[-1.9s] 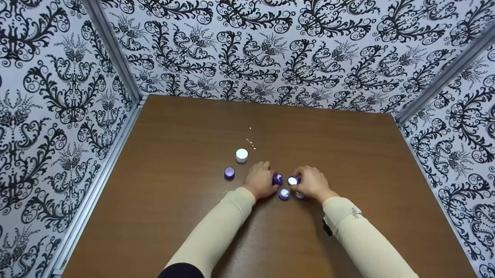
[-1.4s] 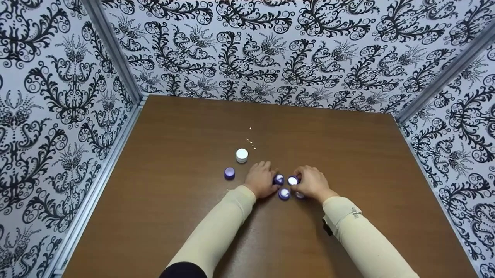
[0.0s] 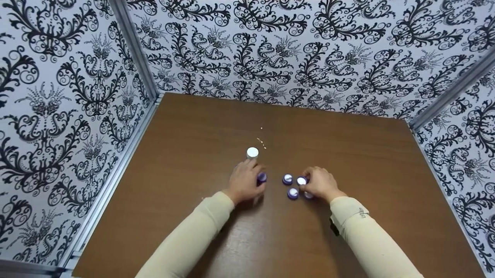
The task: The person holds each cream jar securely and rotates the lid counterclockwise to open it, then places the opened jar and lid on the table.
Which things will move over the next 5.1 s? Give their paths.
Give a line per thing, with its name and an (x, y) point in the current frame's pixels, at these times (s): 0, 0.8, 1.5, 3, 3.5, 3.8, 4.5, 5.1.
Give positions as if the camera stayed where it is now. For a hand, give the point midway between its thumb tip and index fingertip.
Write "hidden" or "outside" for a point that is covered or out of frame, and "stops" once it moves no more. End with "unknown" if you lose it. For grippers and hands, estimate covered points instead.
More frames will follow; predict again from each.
right hand: (303, 184) (303, 185) (303, 185) (303, 184) (303, 184) (302, 183) (274, 178) (274, 182)

